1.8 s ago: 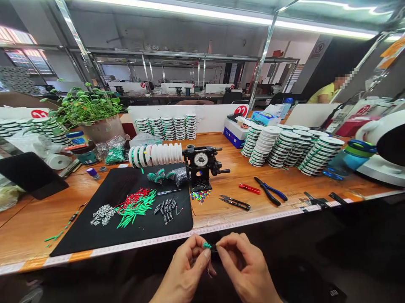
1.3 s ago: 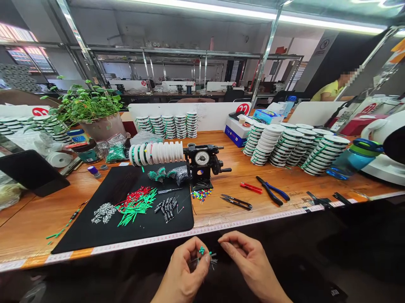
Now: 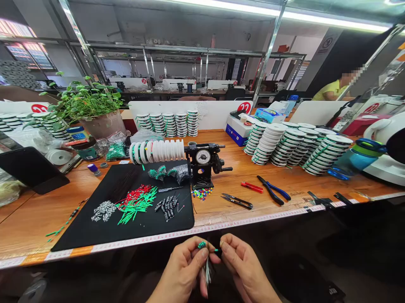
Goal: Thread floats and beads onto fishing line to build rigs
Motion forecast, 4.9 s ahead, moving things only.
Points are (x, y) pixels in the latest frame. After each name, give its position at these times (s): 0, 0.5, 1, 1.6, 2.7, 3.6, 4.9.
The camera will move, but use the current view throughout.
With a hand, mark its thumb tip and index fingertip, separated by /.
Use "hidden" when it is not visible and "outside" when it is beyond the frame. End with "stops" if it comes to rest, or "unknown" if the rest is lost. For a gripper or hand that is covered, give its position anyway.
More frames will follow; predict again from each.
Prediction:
bundle of green beads on wire threaders: (203, 251) (199, 253) (189, 249) (189, 252) (208, 248) (203, 251) (204, 256)
left hand: (213, 246)/(214, 254) (216, 247)/(209, 256) (209, 250)/(207, 263) (208, 253)/(205, 264) (215, 244)/(210, 258) (219, 254)/(212, 269) (215, 259)/(212, 266)
right hand: (222, 242)/(219, 250) (219, 245)/(215, 254) (215, 256)/(208, 258) (229, 261)/(218, 244) (240, 235)/(237, 237) (222, 245)/(222, 255) (220, 249)/(216, 257)

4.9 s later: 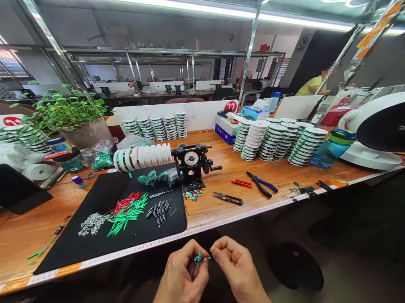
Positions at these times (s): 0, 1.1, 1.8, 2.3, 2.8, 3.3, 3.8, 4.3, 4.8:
bundle of green beads on wire threaders: (197, 259) (184, 269) (171, 268) (161, 268) (189, 263) (190, 264) (183, 260) (185, 264) (180, 250)
small green float tube: hidden hidden (116, 234) (187, 255) (201, 255) (203, 254) (205, 254) (206, 256) hidden
left hand: (209, 261)/(206, 268) (204, 278)/(206, 281) (123, 235)/(121, 239) (174, 255)/(174, 262) (198, 257)/(202, 260) (200, 260)/(204, 267) (203, 258)/(206, 272) (204, 261)/(208, 270) (202, 247)/(203, 260)
right hand: (212, 250)/(209, 259) (205, 274)/(204, 278) unknown

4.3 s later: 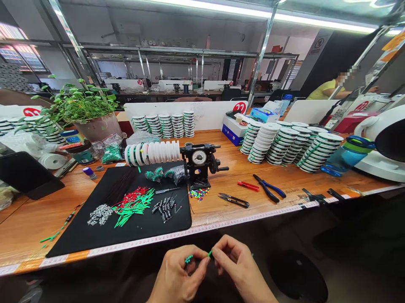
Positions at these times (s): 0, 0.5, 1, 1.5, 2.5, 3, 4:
bundle of green beads on wire threaders: (189, 259) (185, 246) (191, 248) (200, 250) (197, 261) (197, 261) (181, 260)
left hand: (208, 258)/(211, 268) (207, 244)/(207, 257) (211, 252)/(212, 254) (211, 248)/(206, 257) (210, 254)/(201, 268) (210, 259)/(202, 268) (202, 257)/(204, 267)
right hand: (211, 248)/(215, 260) (216, 256)/(217, 263) (213, 252)/(215, 262) (212, 246)/(209, 254) (212, 251)/(209, 257) (213, 254)/(209, 260) (205, 259)/(201, 249)

